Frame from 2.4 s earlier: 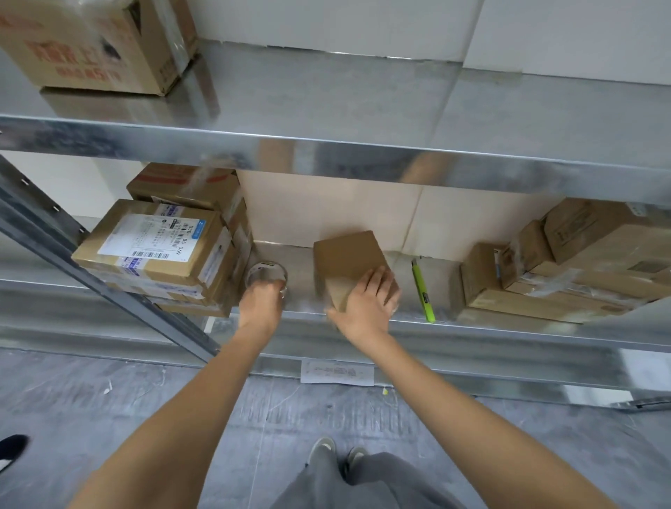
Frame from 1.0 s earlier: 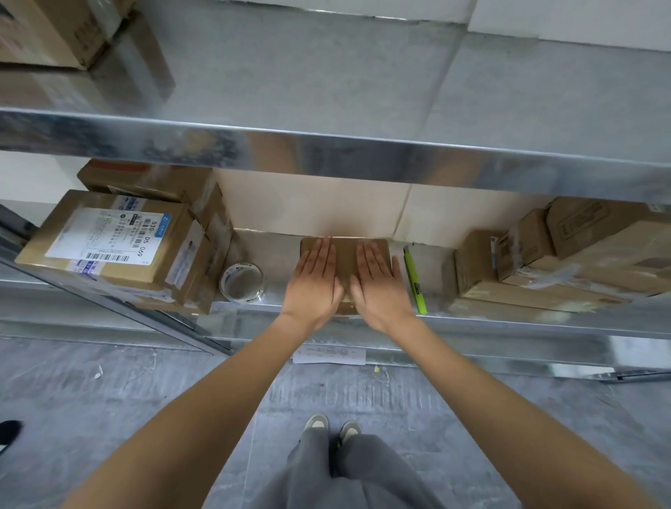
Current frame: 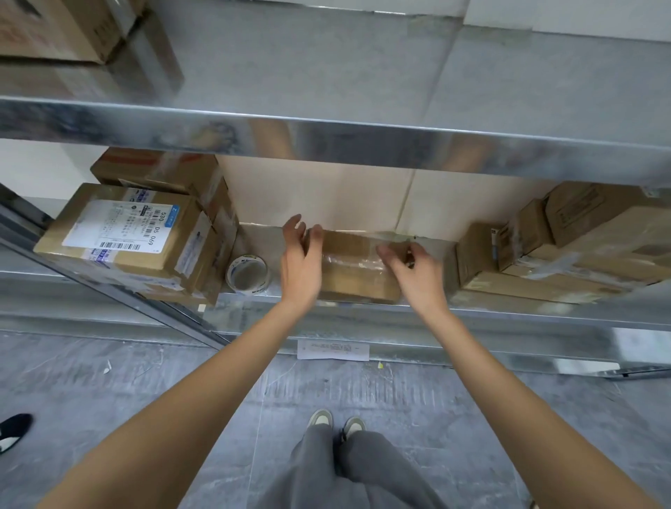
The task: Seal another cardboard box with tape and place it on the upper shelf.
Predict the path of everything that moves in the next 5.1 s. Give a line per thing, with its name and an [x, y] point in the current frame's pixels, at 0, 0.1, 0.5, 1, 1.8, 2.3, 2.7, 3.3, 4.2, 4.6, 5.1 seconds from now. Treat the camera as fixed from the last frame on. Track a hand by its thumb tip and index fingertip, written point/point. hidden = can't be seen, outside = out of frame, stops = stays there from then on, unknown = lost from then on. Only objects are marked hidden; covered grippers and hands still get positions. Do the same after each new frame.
plain cardboard box with clear tape and shipping label: [356, 267] [357, 265] [351, 264] [354, 263] [351, 275] [351, 271] [350, 270] [344, 261] [345, 260] [349, 273] [331, 300]
left hand: [314, 226]/[301, 217] [329, 224]/[308, 217] [326, 232]/[303, 220] [327, 231]/[306, 220] [322, 251]/[321, 246] [326, 247]/[322, 244] [325, 247]/[325, 243] [325, 221]/[320, 239] [318, 221]/[316, 237] [300, 245]/[308, 259] [251, 273]/[284, 287]
right hand: [381, 247]/[394, 261] [384, 237]/[400, 264] [350, 236]/[366, 212] [345, 304]/[359, 267] [373, 240]/[390, 247] [350, 283]/[367, 250] [365, 303]/[381, 262] [369, 221]/[387, 229] [382, 246]/[394, 247] [395, 259]/[382, 274] [398, 280]/[386, 281]

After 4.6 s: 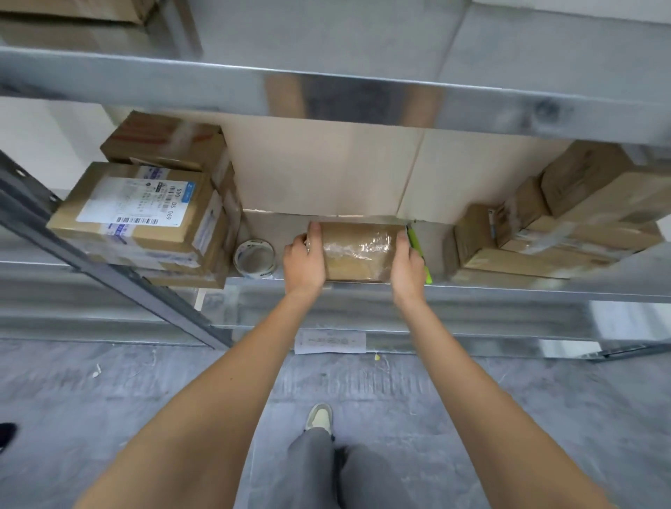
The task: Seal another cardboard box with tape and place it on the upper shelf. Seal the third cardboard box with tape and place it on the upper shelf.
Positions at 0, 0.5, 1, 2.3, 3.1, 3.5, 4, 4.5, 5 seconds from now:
plain cardboard box with clear tape and shipping label: [358, 252] [351, 268] [362, 128] outside stops
cardboard box with blue-printed tape and shipping label: [138, 213] [138, 213] [138, 213] [138, 213] [153, 216] [170, 218] [320, 221] [358, 240] [364, 225]
left hand: [312, 222]/[318, 239] [281, 235]/[308, 253] outside/[224, 73] [57, 3]/[71, 25] [67, 181]/[85, 192] [70, 188]/[81, 173] [257, 207]/[268, 200] [316, 225]/[322, 221] [326, 210]/[333, 212]
right hand: [404, 235]/[389, 251] [418, 240]/[402, 247] [633, 18]/[546, 46] outside [181, 178]/[198, 199] [210, 187]/[209, 200] [375, 203]/[363, 212] [390, 229]/[388, 230] [399, 210]/[402, 219]

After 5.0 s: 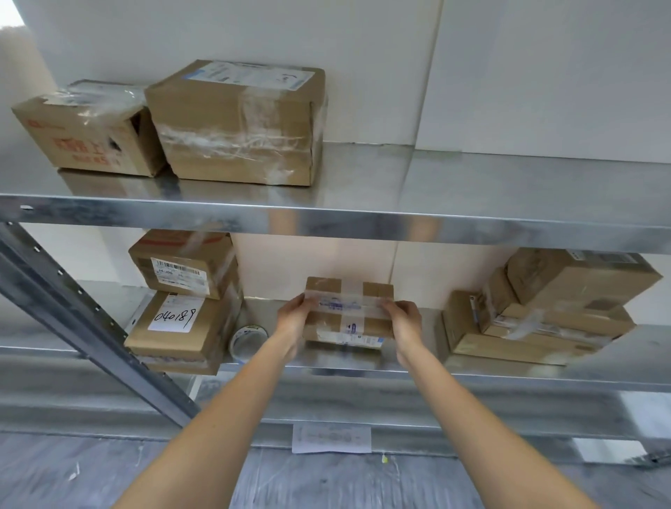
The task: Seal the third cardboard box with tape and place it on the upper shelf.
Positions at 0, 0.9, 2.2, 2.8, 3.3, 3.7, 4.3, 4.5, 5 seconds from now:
roll of clear tape: [248, 343] [248, 343] [309, 318] [319, 323] [321, 338] [321, 363] stops
cardboard box with blue-printed tape and shipping label: [349, 312] [348, 322] [352, 329] stops
left hand: [315, 298]/[321, 300] [314, 313]/[315, 306] [307, 313]/[310, 328] [318, 323]/[319, 349] [327, 342]/[335, 371] [319, 358]/[332, 388] [318, 357]/[336, 383] [320, 353]/[338, 376] [316, 353]/[329, 373]
right hand: [381, 298]/[386, 305] [381, 316]/[384, 317] [315, 306]/[311, 300] [328, 283]/[330, 297] [334, 271]/[335, 285] [330, 270]/[333, 281] [328, 280]/[330, 279] [324, 280]/[327, 280] [324, 290]/[331, 288]

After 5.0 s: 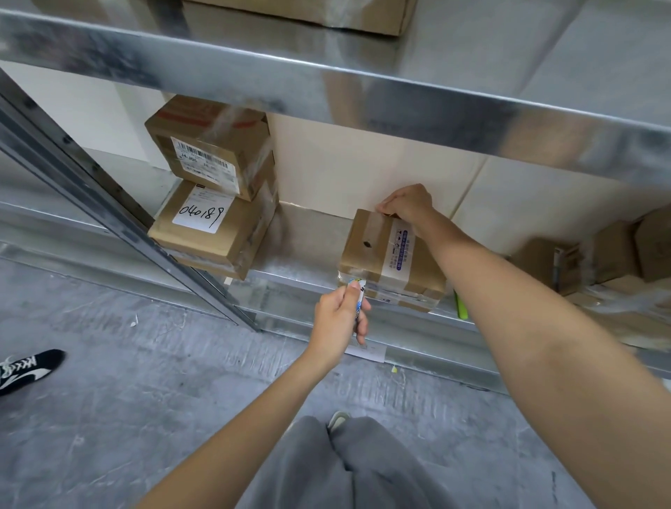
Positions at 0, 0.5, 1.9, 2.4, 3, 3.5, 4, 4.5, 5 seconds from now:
roll of clear tape: [356, 299] [353, 292] [352, 290] [354, 289] [352, 293] [360, 244] [378, 215] [354, 264] [352, 270]
left hand: [354, 284]/[365, 310] [352, 278]/[356, 249] [360, 276]/[350, 242] [374, 281]/[348, 242] [375, 286]/[331, 246] [368, 245]/[361, 268] [375, 209]/[376, 234] [360, 246]/[345, 212] [358, 260]/[353, 234]
right hand: [373, 210]/[382, 209] [387, 219]/[388, 222] [358, 271]/[359, 230] [367, 277]/[361, 254] [391, 296]/[395, 224] [404, 261]/[402, 249] [383, 271]/[394, 210] [383, 270]/[396, 208] [374, 274]/[395, 195]

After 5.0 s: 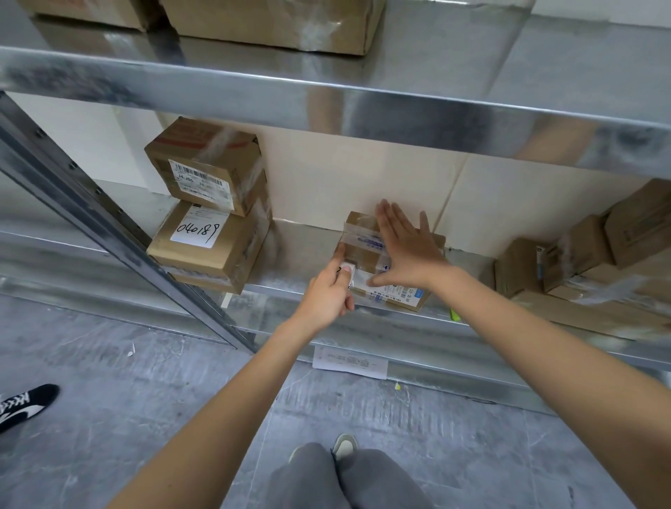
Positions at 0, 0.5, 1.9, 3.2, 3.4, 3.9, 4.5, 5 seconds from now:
roll of clear tape: [344, 276] [345, 276] [349, 222] [322, 288] stops
cardboard box with blue-printed tape and shipping label: [390, 260] [392, 261] [368, 279] [369, 273] [369, 273] [369, 272] stops
left hand: [349, 265]/[343, 243] [349, 266]/[343, 242] [352, 203]/[357, 223] [328, 280]/[317, 289] [326, 279]/[312, 273] [325, 281]/[322, 253] stops
right hand: [365, 279]/[380, 203] [359, 272]/[356, 224] [365, 269]/[391, 231] [341, 293]/[372, 228] [340, 291]/[372, 227] [337, 301]/[345, 223] [340, 292]/[335, 256] [341, 299]/[329, 253]

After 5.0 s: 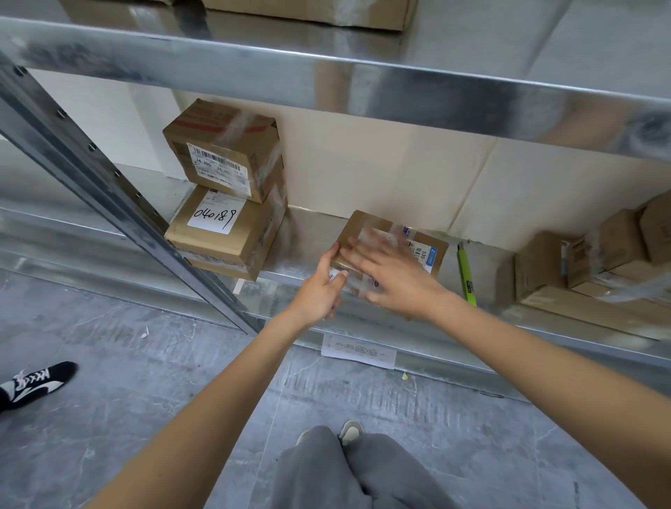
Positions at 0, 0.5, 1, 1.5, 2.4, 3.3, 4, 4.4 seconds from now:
roll of clear tape: [338, 276] [349, 237] [381, 193] [365, 223] [351, 270] [349, 264] [348, 264] [345, 246]
cardboard box with blue-printed tape and shipping label: [390, 259] [394, 279] [401, 255] [400, 254] [399, 253] [403, 250] [403, 249] [386, 257]
left hand: [345, 270]/[337, 242] [356, 231]/[356, 237] [385, 182]/[390, 186] [381, 192]/[381, 217] [354, 255]/[343, 223] [355, 257]/[354, 222] [355, 256]/[352, 220] [362, 239]/[348, 209]
right hand: [358, 289]/[347, 243] [387, 267]/[387, 258] [378, 263]/[397, 207] [378, 261]/[398, 204] [377, 262]/[400, 203] [370, 258]/[371, 211] [387, 270]/[353, 235] [386, 267]/[402, 217]

